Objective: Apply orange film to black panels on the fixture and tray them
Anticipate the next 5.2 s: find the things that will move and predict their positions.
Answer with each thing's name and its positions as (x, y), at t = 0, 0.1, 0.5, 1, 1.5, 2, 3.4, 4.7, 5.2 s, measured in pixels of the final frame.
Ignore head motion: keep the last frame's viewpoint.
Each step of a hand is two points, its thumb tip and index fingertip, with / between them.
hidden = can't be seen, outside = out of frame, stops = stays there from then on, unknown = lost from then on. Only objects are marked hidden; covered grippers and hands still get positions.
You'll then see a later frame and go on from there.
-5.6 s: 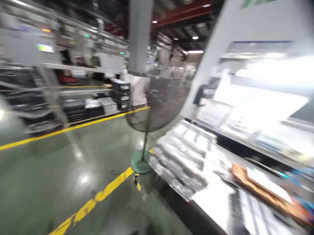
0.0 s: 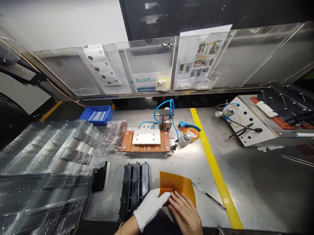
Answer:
orange film strip: (176, 182) (178, 178) (177, 182) (177, 192) (210, 183) (258, 181) (153, 155) (148, 141) (147, 140)
orange film strip: (179, 197) (174, 195) (174, 195) (181, 215) (191, 207) (179, 198) hidden hidden hidden
left hand: (171, 192)/(175, 193) (172, 193)/(176, 192) (174, 195)/(177, 197) (181, 195)/(182, 203) (177, 192)/(182, 205) (168, 194)/(166, 181) (134, 147)/(133, 149) (135, 137)/(133, 140) (133, 137)/(132, 139)
right hand: (174, 208)/(168, 200) (174, 206)/(170, 197) (176, 193)/(172, 187) (179, 192)/(175, 190) (222, 179)/(220, 177) (269, 181)/(270, 178) (164, 145)/(165, 154) (157, 135)/(166, 140) (163, 147)/(163, 142)

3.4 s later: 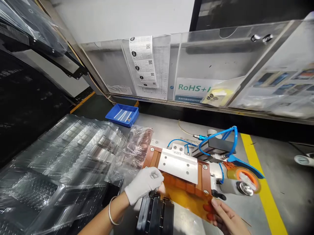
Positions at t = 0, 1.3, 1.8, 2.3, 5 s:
orange film strip: (186, 198) (178, 167) (178, 167) (178, 167) (178, 172)
black plastic panel: (144, 213) (144, 213) (144, 213) (144, 213) (177, 186)
left hand: (163, 179)/(161, 181) (163, 158)/(158, 160) (160, 157)/(159, 160) (161, 158)/(159, 160) (179, 200)/(171, 199)
right hand: (211, 198)/(207, 207) (194, 167)/(205, 178) (204, 192)/(200, 180) (202, 188)/(195, 180) unknown

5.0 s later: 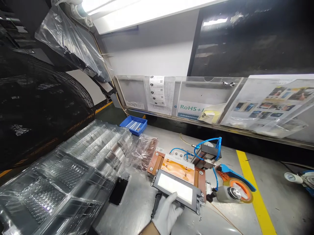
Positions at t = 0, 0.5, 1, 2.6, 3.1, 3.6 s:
black plastic panel: (177, 190) (178, 179) (180, 170) (169, 220) (182, 223) (174, 220)

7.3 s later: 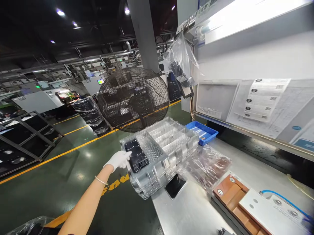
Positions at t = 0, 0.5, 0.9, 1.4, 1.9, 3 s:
black plastic panel: (136, 155) (143, 156) (149, 158) stops

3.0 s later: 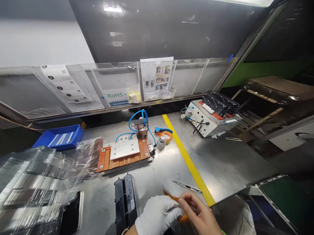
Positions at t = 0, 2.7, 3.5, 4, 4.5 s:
orange film strip: (178, 202) outside (139, 172) (132, 157) (127, 152)
left hand: (182, 210)/(181, 219) outside (120, 169)/(120, 176) (116, 154)/(116, 162) (112, 155)/(110, 158)
right hand: (180, 201)/(178, 203) outside unknown

